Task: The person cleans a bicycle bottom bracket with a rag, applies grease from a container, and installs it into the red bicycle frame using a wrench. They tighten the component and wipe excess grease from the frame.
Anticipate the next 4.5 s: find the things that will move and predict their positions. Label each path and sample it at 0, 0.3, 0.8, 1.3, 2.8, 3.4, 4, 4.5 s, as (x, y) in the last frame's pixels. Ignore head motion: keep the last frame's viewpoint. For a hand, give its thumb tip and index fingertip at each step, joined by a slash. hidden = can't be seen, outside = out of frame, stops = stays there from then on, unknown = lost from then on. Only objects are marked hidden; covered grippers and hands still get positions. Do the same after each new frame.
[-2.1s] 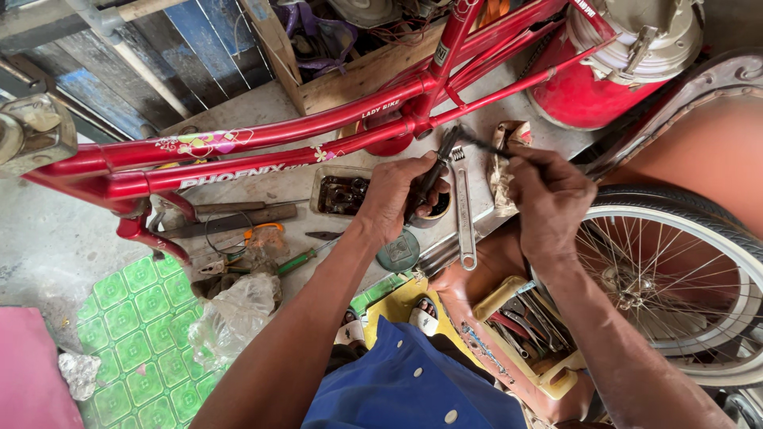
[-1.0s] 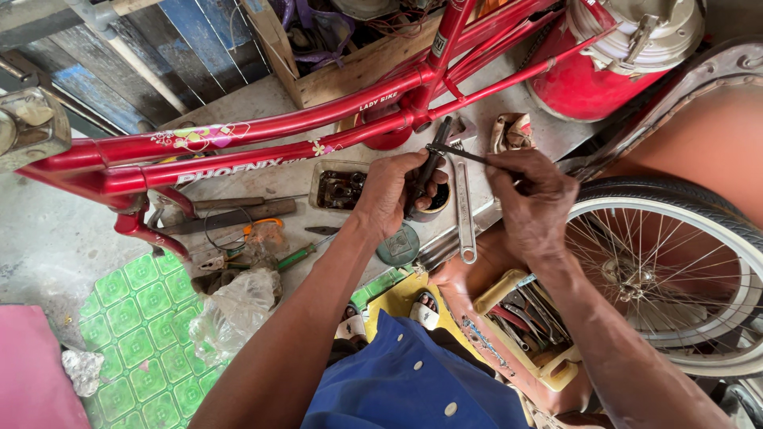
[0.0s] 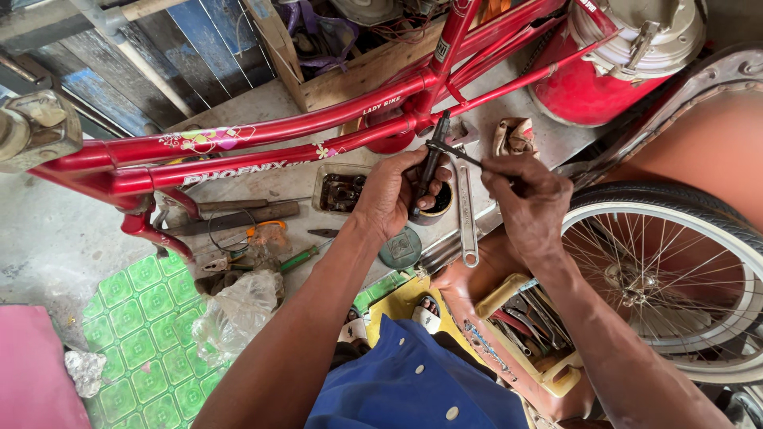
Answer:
black bottom bracket spindle: (429, 164) (429, 166) (431, 161) (431, 163) (430, 167) (427, 170) (424, 172) (410, 175)
thin metal grease applicator blade: (466, 158) (473, 151) (466, 155) (469, 159) (478, 152) (471, 162) (464, 157) (449, 192)
left hand: (421, 148)/(438, 159) (420, 150)/(440, 160) (423, 152)/(436, 160) (425, 152)/(438, 160) (429, 159)/(436, 166) (428, 163)/(433, 168) (425, 164)/(431, 168) (408, 167)/(416, 172)
right hand: (491, 174)/(491, 163) (496, 167)/(494, 158) (491, 168)/(488, 158) (500, 173)/(497, 163) (495, 160)/(491, 152) (500, 167)/(496, 159) (487, 164)/(483, 154) (458, 194)/(451, 189)

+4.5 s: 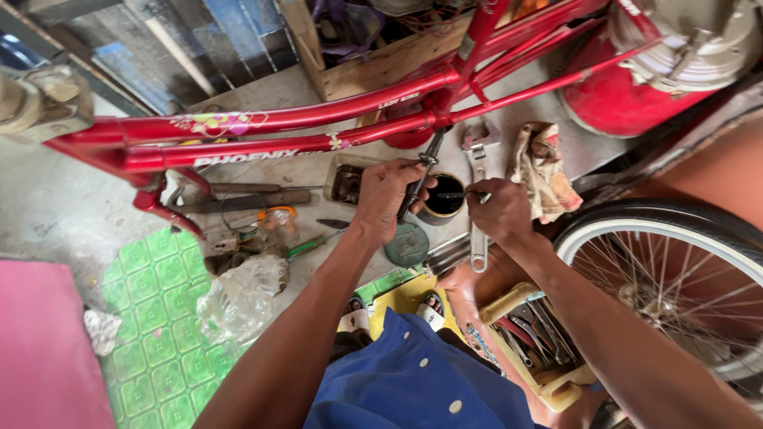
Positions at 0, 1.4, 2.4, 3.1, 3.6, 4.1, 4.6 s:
black bottom bracket spindle: (422, 174) (425, 177) (432, 166) stops
thin metal grease applicator blade: (463, 194) (493, 164) (487, 156) (489, 153) (479, 156) (493, 158) (491, 153)
left hand: (421, 166)/(429, 171) (424, 169)/(430, 173) (430, 158)/(438, 165) (433, 158)/(441, 165) (443, 161)/(449, 165) (437, 159)/(443, 163) (437, 160)/(443, 165)
right hand: (471, 197)/(465, 191) (523, 168)/(519, 168) (513, 165)/(510, 154) (504, 162)/(504, 149) (496, 169)/(496, 155) (516, 170)/(517, 157) (515, 168)/(514, 155)

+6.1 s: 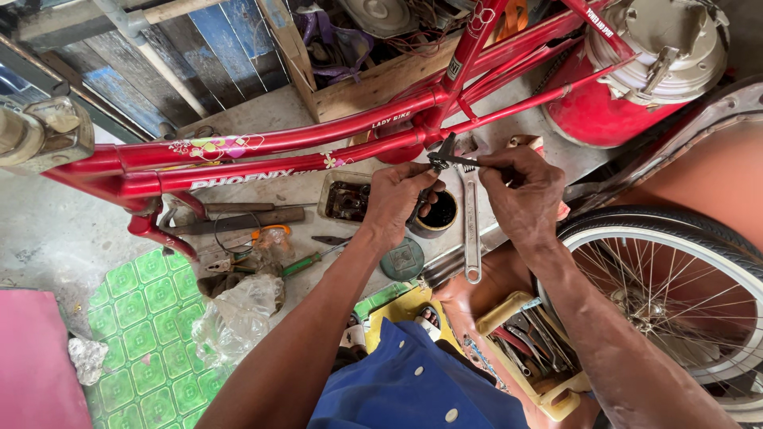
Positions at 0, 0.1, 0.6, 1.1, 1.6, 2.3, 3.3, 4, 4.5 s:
thin metal grease applicator blade: (467, 162) (469, 168) (471, 174) (476, 173) (472, 175) (467, 169) (469, 174) (468, 176) (475, 176)
right hand: (488, 169)/(486, 159) (494, 175)/(493, 168) (498, 181)/(496, 170) (503, 179)/(500, 168) (498, 184)/(497, 173) (489, 176)/(488, 163) (498, 180)/(495, 166) stops

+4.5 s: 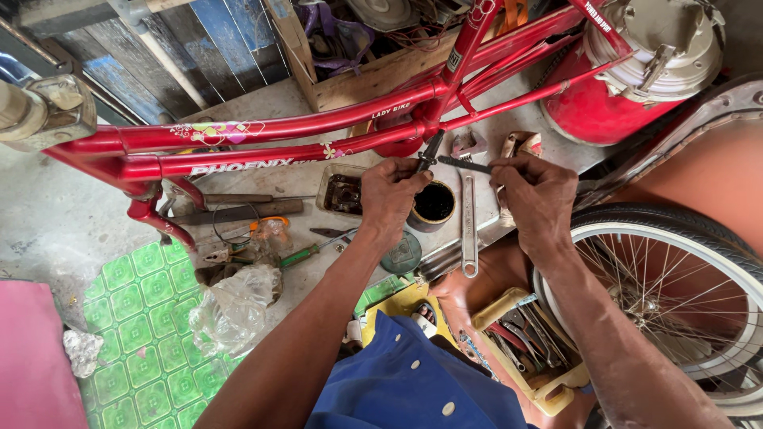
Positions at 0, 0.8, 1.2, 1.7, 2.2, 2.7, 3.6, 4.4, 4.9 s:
black bottom bracket spindle: (422, 169) (425, 167) (434, 165) (424, 165) (424, 166) (429, 169) (413, 183) (421, 186) (440, 183)
thin metal grease applicator blade: (472, 167) (460, 165) (487, 151) (486, 156) (482, 156) (481, 153) (453, 202) hidden hidden
left hand: (430, 174)/(424, 165) (431, 174)/(424, 165) (436, 167)/(436, 159) (430, 166)/(426, 159) (433, 167)/(424, 160) (437, 176)/(428, 166) (419, 182)/(412, 175) (426, 180)/(417, 178) (440, 172)/(441, 170)
right hand: (497, 169)/(493, 162) (486, 170)/(482, 165) (506, 157)/(504, 149) (508, 164)/(505, 155) (505, 167)/(503, 156) (499, 164)/(498, 152) (464, 206)/(460, 200) (447, 209)/(445, 206) (448, 206)/(445, 210)

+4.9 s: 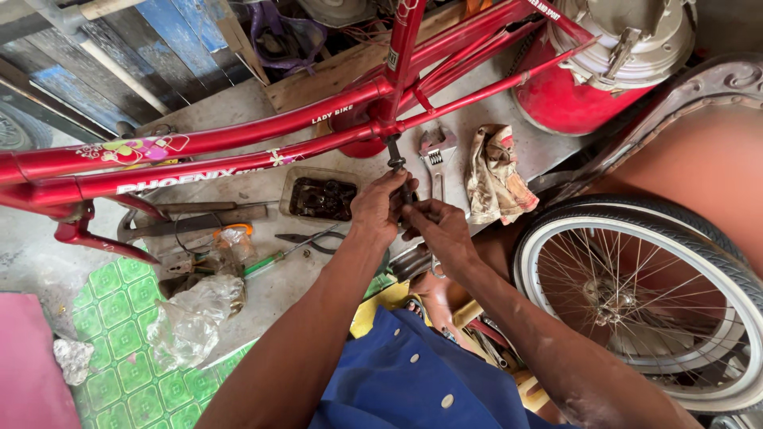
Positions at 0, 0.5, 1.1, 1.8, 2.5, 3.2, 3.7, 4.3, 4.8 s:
black bottom bracket spindle: (399, 185) (419, 188) (412, 177) (406, 169) (405, 163) (400, 153) stops
left hand: (401, 172)/(402, 170) (412, 182)/(414, 184) (396, 181)/(396, 182) (391, 183)/(391, 185) (389, 187)/(385, 189) (366, 43)/(361, 53) (377, 71)/(370, 81) (371, 86)/(364, 97) (379, 97)/(376, 109)
right hand: (406, 209)/(406, 212) (423, 198)/(420, 204) (418, 192)/(417, 197) (409, 179)/(408, 185) (407, 171)/(407, 177) (403, 160)/(403, 165) (401, 158)/(400, 163) stops

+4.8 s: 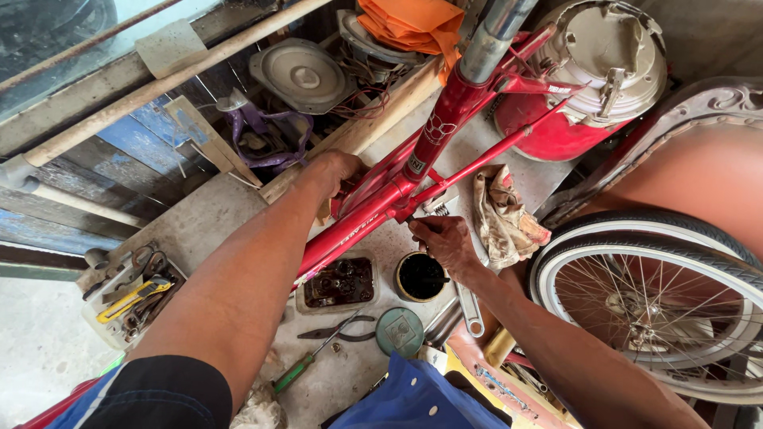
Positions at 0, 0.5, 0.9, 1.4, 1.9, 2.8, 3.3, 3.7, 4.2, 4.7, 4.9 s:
left hand: (375, 168)/(374, 180) (372, 172)/(369, 180) (372, 172)/(368, 177) (369, 168)/(369, 177) (367, 162)/(370, 174) (384, 190)/(386, 187) (378, 188)/(385, 183) (365, 132)/(354, 132) (398, 168)/(393, 159) (436, 248)/(425, 234) (443, 269)/(419, 252)
right hand: (411, 225)/(410, 227) (411, 226)/(410, 228) (410, 236)/(417, 228) (414, 230)/(417, 228) (417, 232)/(419, 230) (421, 230)/(420, 235) (420, 227)/(415, 235) (416, 224)/(410, 231) (412, 224)/(408, 227) (446, 227)/(442, 225) (450, 235)/(447, 235)

